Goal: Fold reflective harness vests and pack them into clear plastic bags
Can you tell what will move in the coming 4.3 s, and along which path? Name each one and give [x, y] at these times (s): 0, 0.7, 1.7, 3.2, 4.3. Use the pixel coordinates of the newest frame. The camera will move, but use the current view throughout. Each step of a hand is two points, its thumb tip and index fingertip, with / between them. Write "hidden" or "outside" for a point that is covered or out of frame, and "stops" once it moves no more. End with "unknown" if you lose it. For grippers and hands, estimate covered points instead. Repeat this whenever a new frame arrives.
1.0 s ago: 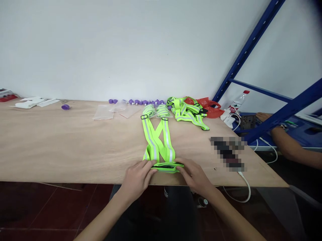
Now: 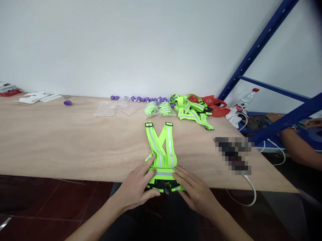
neon reflective harness vest: [162, 163] [166, 158] [167, 152] [168, 165] [164, 155]
left hand: [160, 194]/[157, 175] [161, 173]/[156, 173] [161, 157]/[170, 150] [160, 186]/[168, 174] [165, 163]/[166, 155]
right hand: [180, 185]/[171, 175] [175, 172]/[173, 172] [172, 164]/[163, 159] [179, 185]/[172, 175] [170, 159]/[168, 154]

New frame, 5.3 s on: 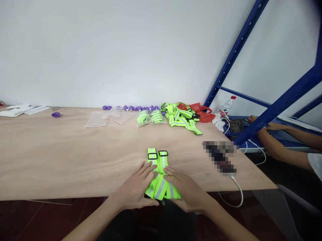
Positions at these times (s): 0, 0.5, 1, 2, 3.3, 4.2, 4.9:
neon reflective harness vest: [160, 179] [161, 172] [163, 165] [166, 164] [154, 157] [153, 153] [153, 149]
left hand: [159, 207]/[159, 176] [160, 184]/[160, 170] [160, 155]/[159, 155] [162, 154]/[166, 153] [145, 142]/[148, 139] [150, 143]/[149, 144] [130, 120]/[131, 118]
right hand: [171, 198]/[163, 180] [166, 184]/[161, 175] [164, 158]/[166, 159] [164, 153]/[168, 155] [148, 151]/[147, 148] [150, 146]/[150, 143] [155, 140]/[155, 141]

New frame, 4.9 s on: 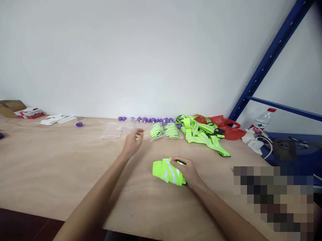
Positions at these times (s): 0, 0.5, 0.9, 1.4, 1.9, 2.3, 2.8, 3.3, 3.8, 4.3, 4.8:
neon reflective harness vest: [168, 172] [167, 171] [168, 172] [169, 170] [177, 163] [179, 160] [180, 157] [178, 159] [177, 159] [171, 149] [172, 144]
clear plastic zip bag: [127, 125] [127, 125] [128, 124] [143, 131] [155, 141] [155, 139] [171, 135] [168, 136] [166, 142] [168, 143] [173, 146]
left hand: [143, 134]/[144, 132] [122, 126]/[123, 126] [122, 127]/[124, 126] [136, 133]/[140, 134] [158, 158]/[166, 148] [162, 160]/[172, 146] [176, 165]/[182, 155] [173, 146]/[168, 140] [182, 154]/[179, 152] [180, 154]/[177, 148] [181, 162]/[180, 155]
right hand: [170, 162]/[170, 162] [169, 160]/[169, 161] [170, 160]/[169, 161] [172, 159]/[171, 159] [180, 153]/[179, 154] [185, 151]/[183, 151] [188, 150]/[186, 149] [185, 150]/[184, 150] [186, 151]/[188, 152] [182, 152]/[180, 146] [179, 155]/[181, 145]

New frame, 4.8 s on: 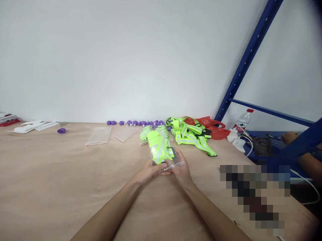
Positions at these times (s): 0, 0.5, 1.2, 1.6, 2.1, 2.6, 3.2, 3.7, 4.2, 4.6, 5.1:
neon reflective harness vest: [159, 147] [155, 155] [161, 185] [162, 182] [160, 180] [161, 184] [162, 183] [161, 186] [156, 186] [143, 154] [136, 132]
clear plastic zip bag: [160, 149] [155, 159] [164, 186] [163, 183] [162, 180] [162, 184] [164, 183] [163, 186] [159, 186] [145, 156] [136, 133]
left hand: [168, 165]/[168, 158] [153, 162]/[159, 170] [158, 158]/[158, 160] [156, 154]/[159, 158] [155, 154]/[158, 158] [156, 156]/[159, 160] [153, 154]/[153, 164] [156, 156]/[159, 163] [129, 144]/[129, 139] [122, 145]/[124, 145] [123, 146]/[125, 138]
right hand: [166, 158]/[169, 147] [165, 167]/[158, 160] [167, 156]/[167, 161] [170, 155]/[169, 158] [173, 153]/[173, 156] [171, 155]/[171, 158] [170, 155]/[169, 159] [169, 157]/[169, 161] [160, 166]/[159, 168] [146, 145]/[148, 147] [152, 159]/[146, 156]

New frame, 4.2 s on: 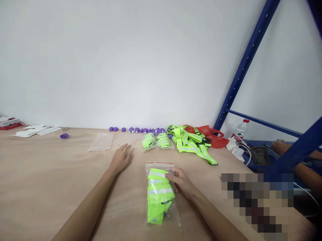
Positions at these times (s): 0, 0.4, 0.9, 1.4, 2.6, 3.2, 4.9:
neon reflective harness vest: [159, 195] [146, 161] [140, 139] stops
clear plastic zip bag: [162, 194] [148, 163] [139, 140] stops
neon reflective harness vest: [193, 145] [193, 145] [193, 145] [193, 145] [193, 145] [193, 145] [185, 106]
left hand: [132, 151]/[132, 146] [125, 152]/[126, 151] [126, 152]/[128, 145] [146, 152]/[145, 146] [153, 162]/[156, 155] [156, 162]/[156, 164] [154, 160]/[158, 152]
right hand: [164, 173]/[163, 175] [151, 152]/[152, 154] [155, 167]/[149, 163] [200, 178]/[198, 169] [232, 189]/[241, 179] [214, 178]/[211, 168] [204, 63]/[196, 65]

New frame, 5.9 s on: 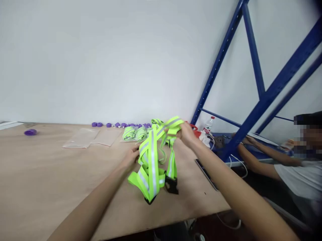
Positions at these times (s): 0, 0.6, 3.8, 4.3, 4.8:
neon reflective harness vest: [156, 159] [148, 168] [122, 109] [131, 156] [138, 170]
left hand: [145, 147]/[146, 145] [138, 146]/[135, 146] unknown
right hand: [175, 121]/[170, 119] [202, 165]/[206, 158] [194, 128]/[194, 129] [187, 130]/[187, 129] [183, 177]/[182, 171]

